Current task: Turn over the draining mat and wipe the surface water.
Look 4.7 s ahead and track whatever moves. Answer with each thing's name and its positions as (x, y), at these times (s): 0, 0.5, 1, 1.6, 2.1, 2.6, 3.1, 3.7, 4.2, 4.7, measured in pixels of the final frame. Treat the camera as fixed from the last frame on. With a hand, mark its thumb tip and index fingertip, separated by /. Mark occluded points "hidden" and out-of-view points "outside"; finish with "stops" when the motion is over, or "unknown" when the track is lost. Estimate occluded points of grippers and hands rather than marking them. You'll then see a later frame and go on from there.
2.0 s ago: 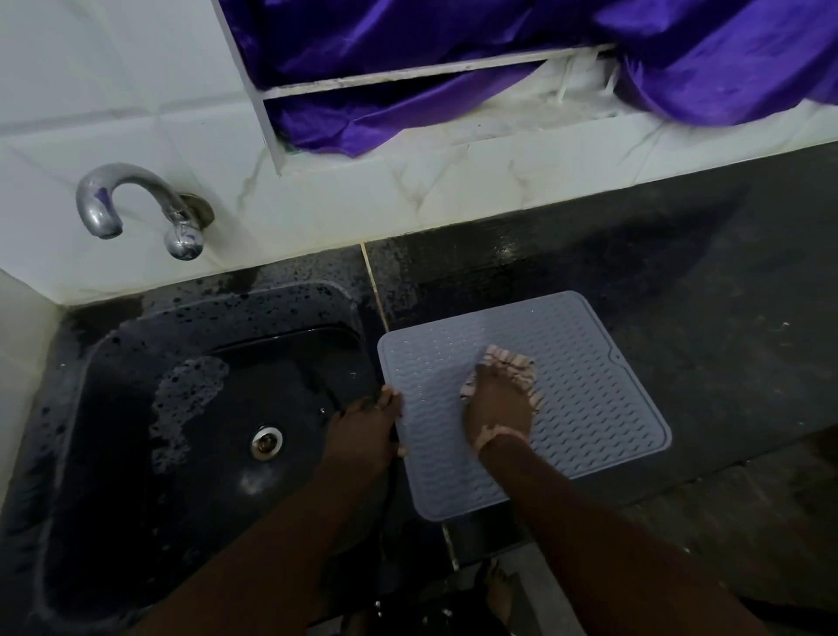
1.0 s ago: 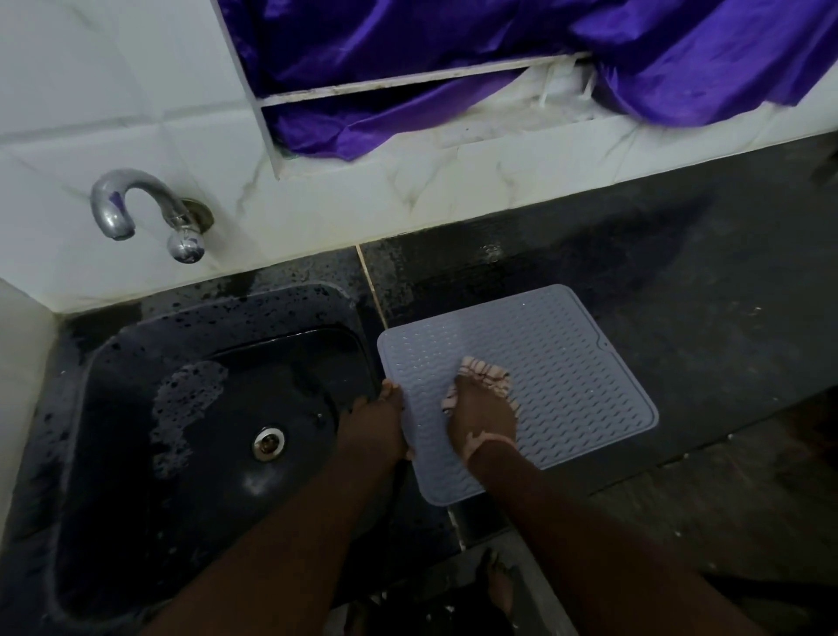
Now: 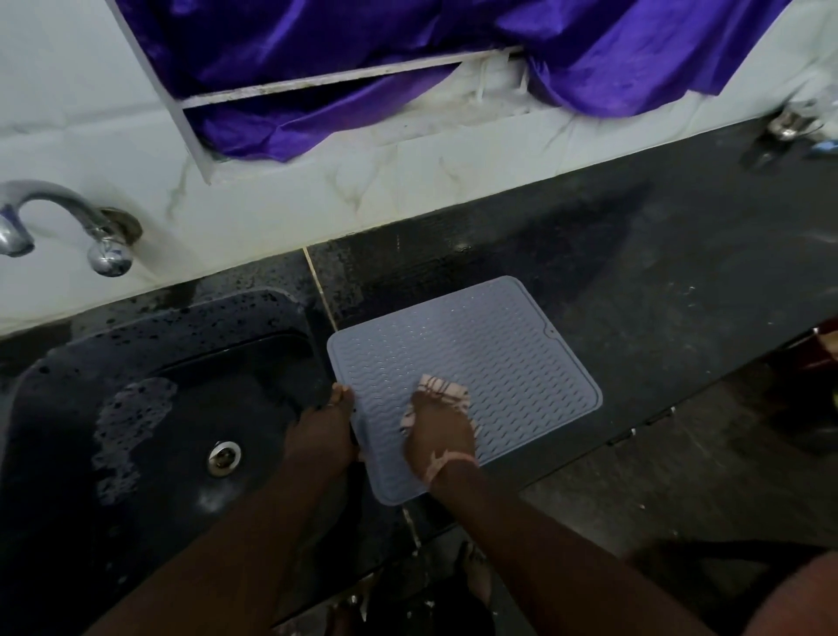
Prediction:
small checked cloth: (441, 396) (540, 357) (442, 433) (571, 377) (377, 472) (522, 386) (524, 379) (361, 460) (526, 358) (391, 410)
left hand: (362, 449)/(346, 383) (351, 445)/(362, 417) (360, 464)/(360, 422) (361, 469)/(362, 427) (361, 476)/(364, 433) (361, 473)/(358, 427) (364, 469)/(359, 425) (348, 456)/(364, 443) (363, 464)/(355, 399) (345, 423)/(353, 408)
right hand: (415, 420)/(418, 403) (537, 368)/(533, 355) (417, 463)/(422, 432) (571, 381)/(574, 377) (384, 474)/(388, 463) (510, 381)/(516, 383) (512, 397)/(533, 365) (366, 480)/(361, 450) (526, 374)/(532, 359) (393, 413)/(388, 410)

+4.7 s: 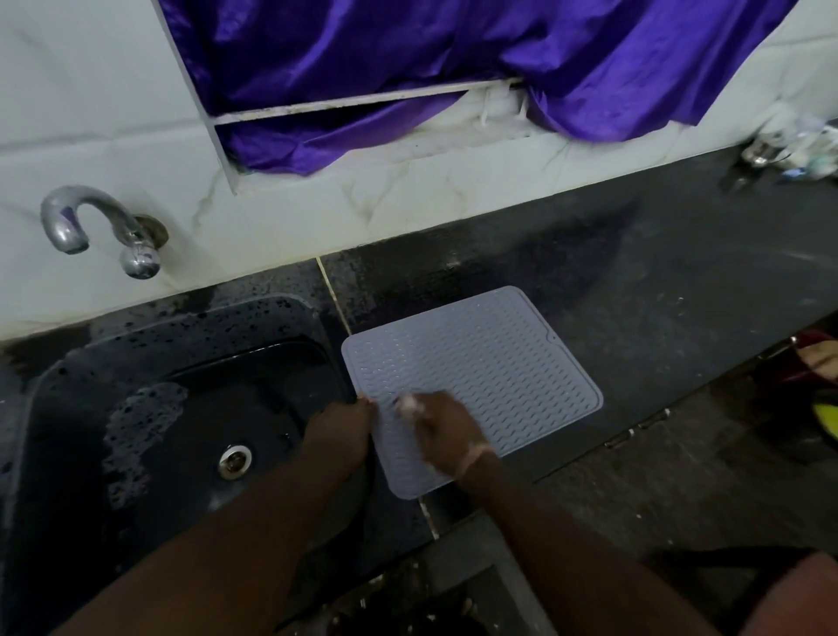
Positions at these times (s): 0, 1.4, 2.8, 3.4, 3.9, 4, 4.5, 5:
small checked cloth: (409, 408) (496, 315) (464, 286) (355, 339) (433, 335) (429, 338) (478, 309) (463, 302)
left hand: (364, 421)/(370, 407) (371, 390)/(358, 352) (369, 373)/(345, 337) (339, 379)/(337, 351) (371, 356)/(365, 341) (370, 355)/(365, 343) (361, 347)/(352, 340) (364, 353)/(347, 336)
right hand: (411, 410)/(405, 408) (494, 333)/(496, 317) (470, 290)/(464, 287) (352, 341)/(352, 345) (424, 345)/(440, 309) (426, 347)/(433, 316) (473, 305)/(472, 305) (466, 298)/(470, 295)

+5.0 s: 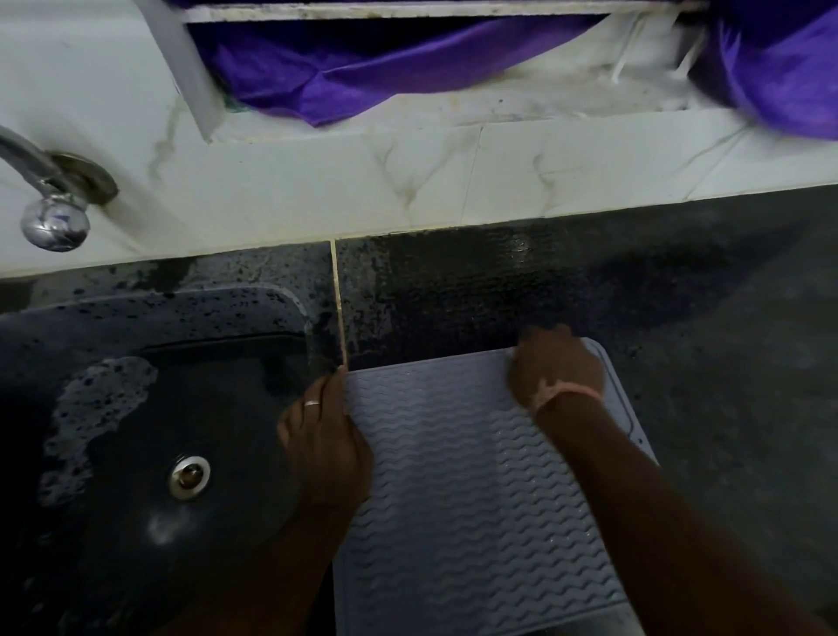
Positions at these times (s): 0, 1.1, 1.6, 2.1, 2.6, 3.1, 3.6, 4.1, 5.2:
small checked cloth: (516, 355) hidden (552, 347) (449, 372) (494, 375) (541, 358) (580, 359) (502, 375) (358, 421)
left hand: (352, 411)/(338, 375) (344, 401)/(319, 372) (344, 415)/(334, 380) (350, 420)/(331, 382) (327, 425)/(328, 399) (327, 409)/(316, 399) (327, 418)/(323, 397) (329, 417)/(324, 395) (339, 412)/(328, 391)
right hand: (522, 353)/(529, 346) (348, 388)/(359, 383) (557, 347)/(564, 352) (455, 371)/(452, 375) (500, 373)/(501, 376) (545, 352)/(544, 359) (588, 366)/(583, 363) (502, 384)/(505, 367) (340, 394)/(327, 400)

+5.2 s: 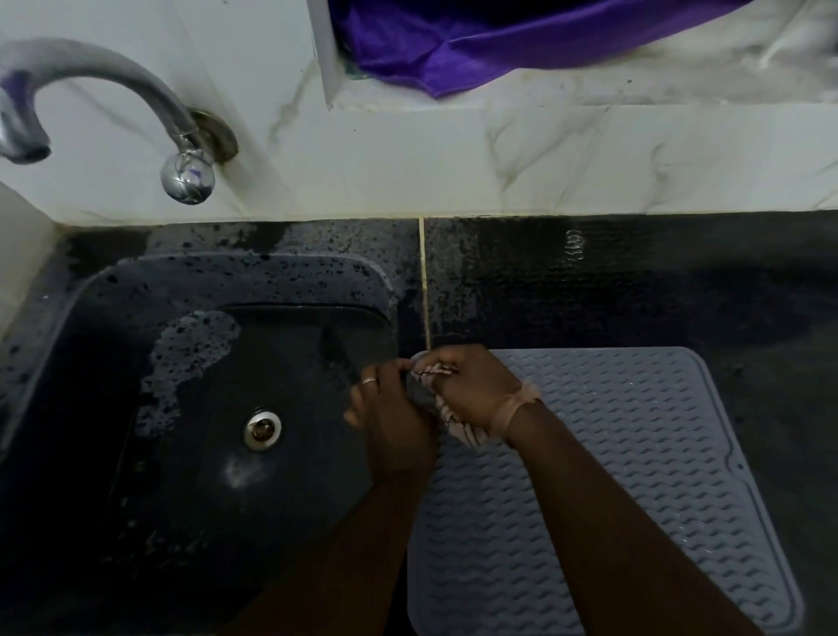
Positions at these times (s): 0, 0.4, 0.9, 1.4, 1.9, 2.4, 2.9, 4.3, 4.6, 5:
small checked cloth: (443, 400) (677, 415) (702, 385) (670, 382) (573, 383) (517, 386) (465, 387) (700, 393) (694, 391) (593, 388)
left hand: (419, 389)/(411, 367) (404, 392)/(406, 370) (402, 391)/(402, 370) (405, 389)/(404, 369) (405, 391)/(409, 367) (410, 389)/(409, 367) (404, 395)/(410, 363) (454, 438)/(447, 405) (456, 438)/(449, 405) (449, 436)/(445, 404)
right hand: (427, 371)/(413, 375) (678, 393)/(670, 391) (710, 390)/(703, 386) (675, 389)/(667, 382) (581, 391)/(575, 383) (521, 392)/(516, 384) (464, 394)/(466, 383) (712, 406)/(712, 395) (698, 399)/(693, 390) (595, 407)/(595, 386)

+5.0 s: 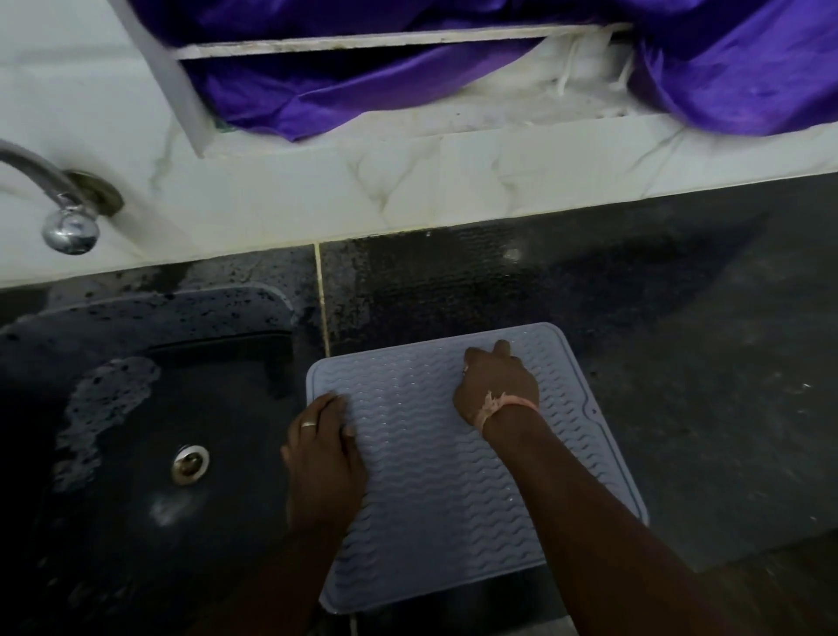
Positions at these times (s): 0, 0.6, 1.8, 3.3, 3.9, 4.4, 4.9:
small checked cloth: (466, 367) (324, 399) (536, 362) (543, 403) (492, 387) (353, 414) (305, 439)
left hand: (344, 429)/(340, 401) (341, 429)/(312, 397) (327, 441)/(324, 396) (318, 440)/(316, 405) (317, 446)/(318, 403) (328, 409)/(324, 406) (285, 453)/(282, 412)
right hand: (468, 382)/(470, 365) (316, 407)/(326, 390) (535, 366)/(539, 359) (536, 385)/(555, 363) (497, 380)/(500, 387) (350, 417)/(357, 411) (304, 421)/(295, 422)

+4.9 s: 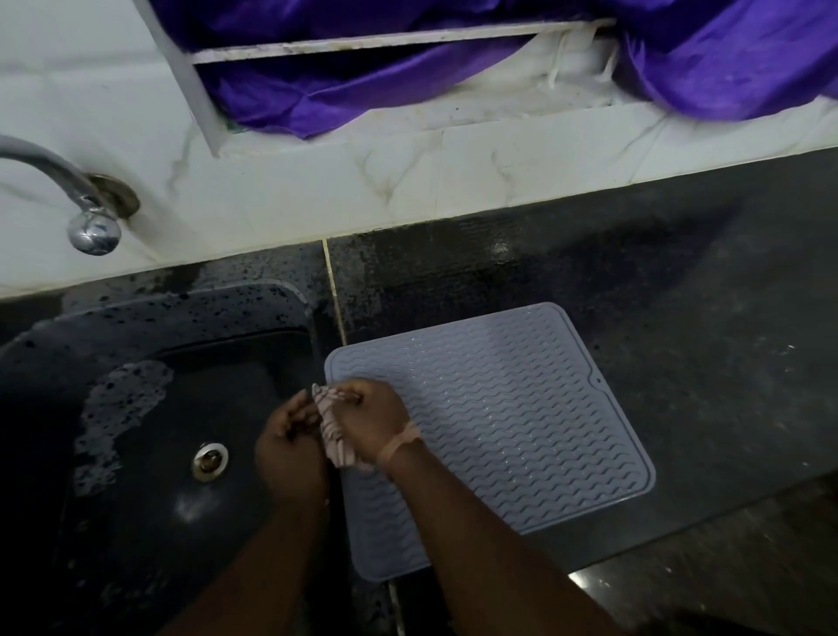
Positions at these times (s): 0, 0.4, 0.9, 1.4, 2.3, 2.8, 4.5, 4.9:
small checked cloth: (334, 420) (563, 359) (488, 379) (358, 428) (533, 376) (415, 418) (412, 431) (575, 386)
left hand: (313, 435)/(308, 397) (354, 441)/(359, 415) (381, 468)/(378, 424) (364, 486)/(361, 443) (439, 539)/(444, 474) (436, 525)/(433, 479) (436, 526)/(435, 489) (431, 530)/(382, 466)
right hand: (332, 402)/(323, 404) (566, 352)/(565, 356) (495, 389)/(491, 372) (359, 429)/(348, 409) (538, 386)/(533, 374) (417, 427)/(412, 412) (406, 404)/(400, 397) (575, 390)/(578, 391)

